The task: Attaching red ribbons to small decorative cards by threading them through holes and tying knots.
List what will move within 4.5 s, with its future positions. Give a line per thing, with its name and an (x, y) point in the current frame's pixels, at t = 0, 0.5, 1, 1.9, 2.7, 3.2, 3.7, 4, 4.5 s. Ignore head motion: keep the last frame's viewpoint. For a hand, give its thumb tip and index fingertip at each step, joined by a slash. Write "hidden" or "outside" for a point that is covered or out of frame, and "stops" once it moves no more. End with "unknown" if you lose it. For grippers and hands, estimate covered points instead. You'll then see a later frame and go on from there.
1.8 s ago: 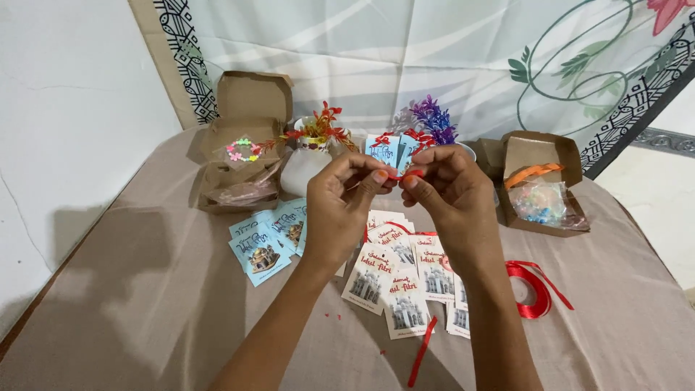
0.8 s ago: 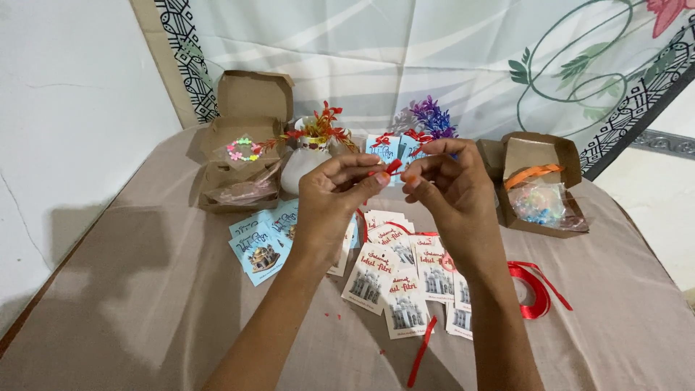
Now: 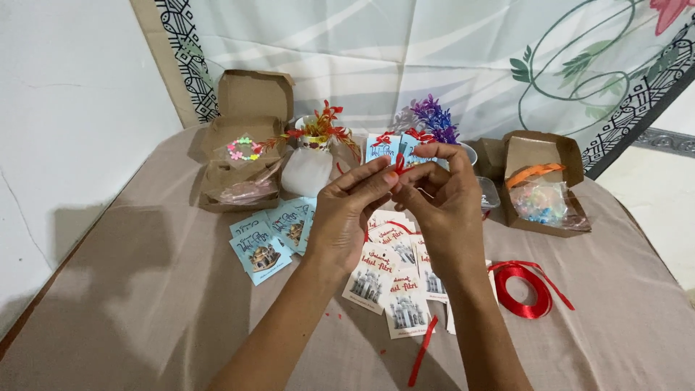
small red ribbon bow: (399, 167) (393, 171) (396, 175) (405, 183) (404, 184) (400, 180) (402, 178) (405, 177) (402, 182)
left hand: (394, 179)/(387, 157) (392, 177)/(381, 160) (395, 179)/(384, 159) (397, 180)/(400, 167) (392, 181)/(397, 179) (388, 177)/(389, 176) (389, 176)/(390, 173) (402, 184)/(396, 177) (397, 179)/(388, 176)
right hand: (395, 185)/(417, 148) (389, 199)/(409, 152) (408, 182)/(413, 159) (417, 175)/(413, 178) (416, 174)/(413, 177) (411, 179)/(411, 161) (410, 181)/(424, 166) (410, 181)/(428, 167) (409, 186)/(425, 172)

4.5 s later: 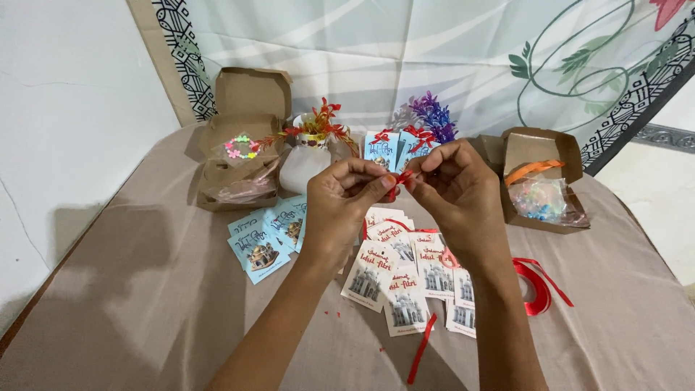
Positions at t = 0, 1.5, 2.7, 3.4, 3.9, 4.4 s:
left hand: (395, 176)/(386, 173) (391, 174)/(381, 168) (389, 173)/(382, 165) (383, 171)/(363, 165) (395, 180)/(384, 150) (395, 189)/(392, 168)
right hand: (407, 183)/(423, 169) (403, 181)/(408, 152) (416, 170)/(408, 172) (413, 169)/(408, 172) (416, 173)/(409, 171) (409, 182)/(410, 172)

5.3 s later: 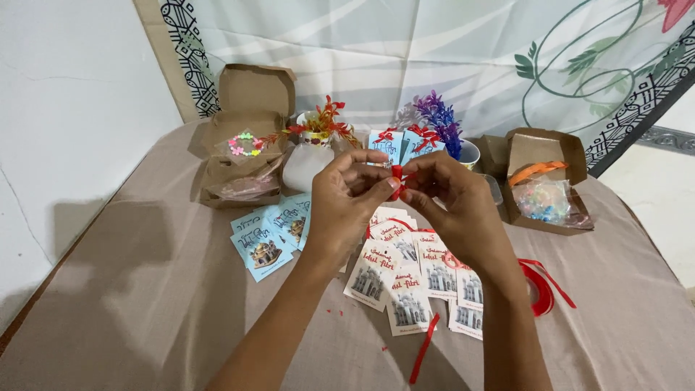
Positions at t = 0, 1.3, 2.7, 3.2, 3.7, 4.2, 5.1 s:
small red ribbon bow: (397, 178) (398, 186) (395, 206) (397, 212) (395, 220) (396, 233) (396, 230)
left hand: (398, 182)/(387, 158) (394, 193)/(386, 156) (386, 208)/(390, 173) (389, 218)/(397, 194) (388, 218)/(392, 201) (390, 236)/(394, 220) (392, 236)/(393, 220)
right hand: (405, 194)/(401, 169) (402, 209)/(400, 177) (492, 183)/(496, 174) (466, 194)/(468, 190) (471, 193)/(467, 194) (470, 186)/(464, 186) (484, 178)/(482, 174)

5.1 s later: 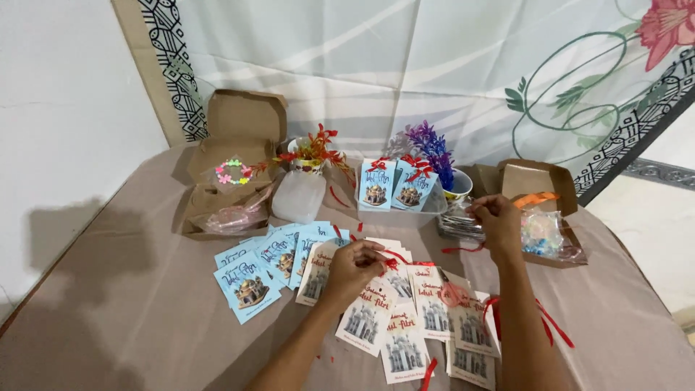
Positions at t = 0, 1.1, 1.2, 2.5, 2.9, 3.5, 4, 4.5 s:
small red ribbon bow: (390, 263) (377, 263) (375, 262) (371, 247) (375, 246) (375, 244) (379, 248) (384, 251)
thin white strip: (470, 207) (399, 240) hidden hidden hidden hidden hidden hidden
left hand: (385, 269)/(386, 252) (378, 260)/(388, 254) (378, 256)/(385, 253) (376, 250)/(378, 245) (375, 253)/(376, 242) (374, 254)/(372, 238) (378, 255)/(374, 240) (380, 258)/(377, 243)
right hand: (477, 208)/(474, 204) (415, 246)/(398, 237) (413, 250)/(393, 241) (382, 255)/(377, 246) (387, 253)/(381, 249) (380, 272)/(380, 269) (387, 278)/(389, 271) (406, 248)/(401, 257)

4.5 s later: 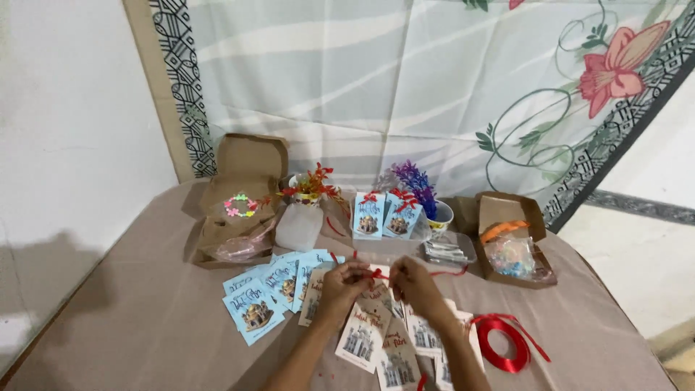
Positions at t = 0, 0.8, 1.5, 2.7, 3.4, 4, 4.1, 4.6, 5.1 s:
right hand: (396, 273)/(392, 280) (382, 285)/(387, 277) (380, 287)/(388, 274) (380, 290)/(380, 282) (385, 285)/(391, 274) (378, 288)/(376, 278) (377, 287)/(376, 280) stops

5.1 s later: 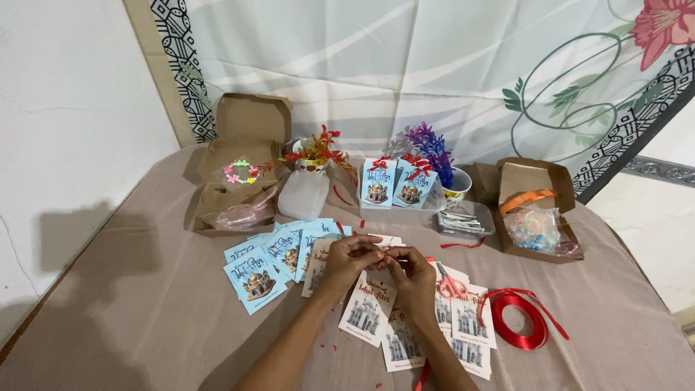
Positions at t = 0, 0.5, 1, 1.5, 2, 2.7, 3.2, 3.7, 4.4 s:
small red ribbon bow: (383, 255) (382, 256) (382, 257) (386, 260) (384, 260) (386, 253) (380, 253) (398, 257) (393, 256)
thin white strip: hidden hidden hidden hidden hidden (392, 256) (412, 249) (409, 251) (397, 256)
left hand: (383, 255)/(384, 242) (382, 255)/(383, 241) (383, 251)/(385, 247) (385, 253)/(387, 248) (385, 252)/(388, 246) (391, 260)/(387, 248) (384, 253)/(382, 249) (402, 253)/(401, 252) (396, 252)/(393, 246)
right hand: (386, 259)/(386, 254) (384, 259)/(385, 257) (384, 260)/(383, 260) (391, 256)/(389, 256) (390, 255)/(390, 254) (389, 257)/(388, 258) (418, 253)/(413, 252) (412, 253)/(412, 246) (404, 253)/(399, 252)

